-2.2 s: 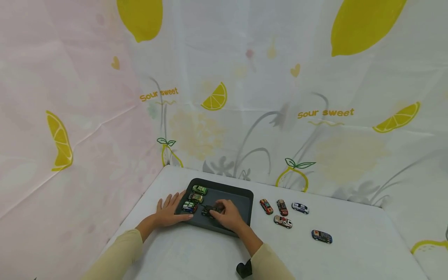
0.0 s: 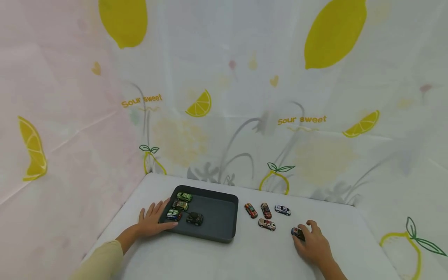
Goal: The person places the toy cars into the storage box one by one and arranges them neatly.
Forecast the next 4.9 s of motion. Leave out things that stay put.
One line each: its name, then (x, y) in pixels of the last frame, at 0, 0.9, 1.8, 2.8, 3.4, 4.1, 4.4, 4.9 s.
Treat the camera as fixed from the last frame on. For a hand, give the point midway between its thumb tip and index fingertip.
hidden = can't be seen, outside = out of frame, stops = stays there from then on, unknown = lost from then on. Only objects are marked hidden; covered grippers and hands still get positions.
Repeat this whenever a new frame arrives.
blue and orange toy car: (300, 233) (299, 230) (296, 224) (266, 204) (255, 206) (248, 230) (248, 229) (247, 207)
right hand: (294, 235) (294, 231) (294, 226) (262, 206) (251, 210) (241, 231) (245, 233) (243, 211)

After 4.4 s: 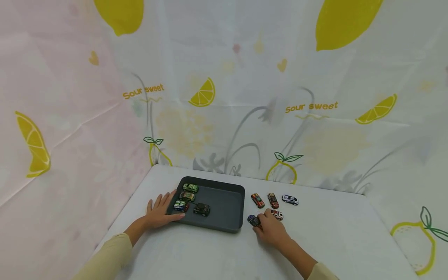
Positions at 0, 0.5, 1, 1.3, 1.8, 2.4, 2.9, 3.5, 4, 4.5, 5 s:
blue and orange toy car: (255, 222) (254, 200) (238, 196) (227, 193) (219, 195) (211, 197) (208, 200) stops
right hand: (252, 224) (250, 203) (233, 199) (223, 195) (215, 198) (207, 200) stops

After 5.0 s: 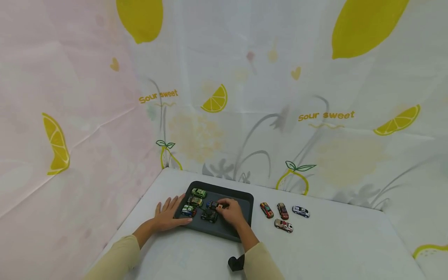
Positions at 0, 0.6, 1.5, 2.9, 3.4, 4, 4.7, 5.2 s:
right hand: (213, 207) (213, 207) (214, 200) (253, 198) (264, 201) (274, 204) (282, 205) (286, 206)

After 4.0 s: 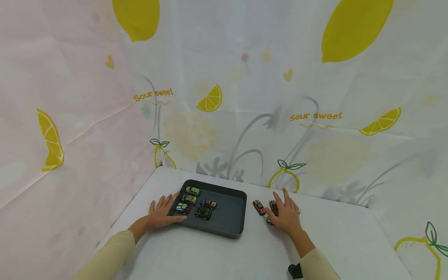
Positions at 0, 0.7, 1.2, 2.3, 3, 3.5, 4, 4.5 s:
white and blue toy car: (292, 208) (292, 208) (292, 208) (292, 207) (304, 215) (303, 215) (303, 213) (299, 206)
right hand: (267, 202) (274, 202) (278, 204) (285, 209) (299, 217) (301, 219) (300, 216) (296, 208)

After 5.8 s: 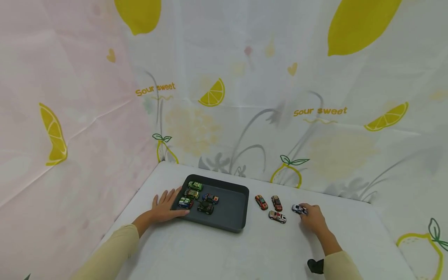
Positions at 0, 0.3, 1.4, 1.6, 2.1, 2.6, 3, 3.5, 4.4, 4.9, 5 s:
white and blue toy car: (300, 209) (302, 211) (296, 203) (291, 197) (271, 185) (247, 181) (230, 185) (221, 188) (217, 191) stops
right hand: (298, 213) (294, 214) (295, 207) (289, 200) (269, 188) (243, 184) (226, 187) (217, 191) stops

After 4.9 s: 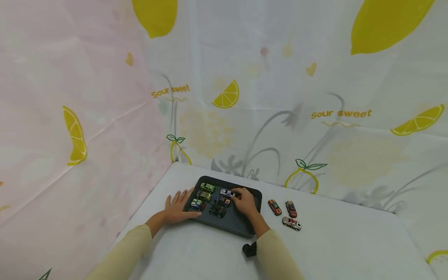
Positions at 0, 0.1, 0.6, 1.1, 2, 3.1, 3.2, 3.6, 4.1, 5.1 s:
right hand: (227, 195) (227, 195) (228, 195) (227, 195) (228, 195) (241, 184) (248, 184) (278, 189) (297, 197) (312, 208)

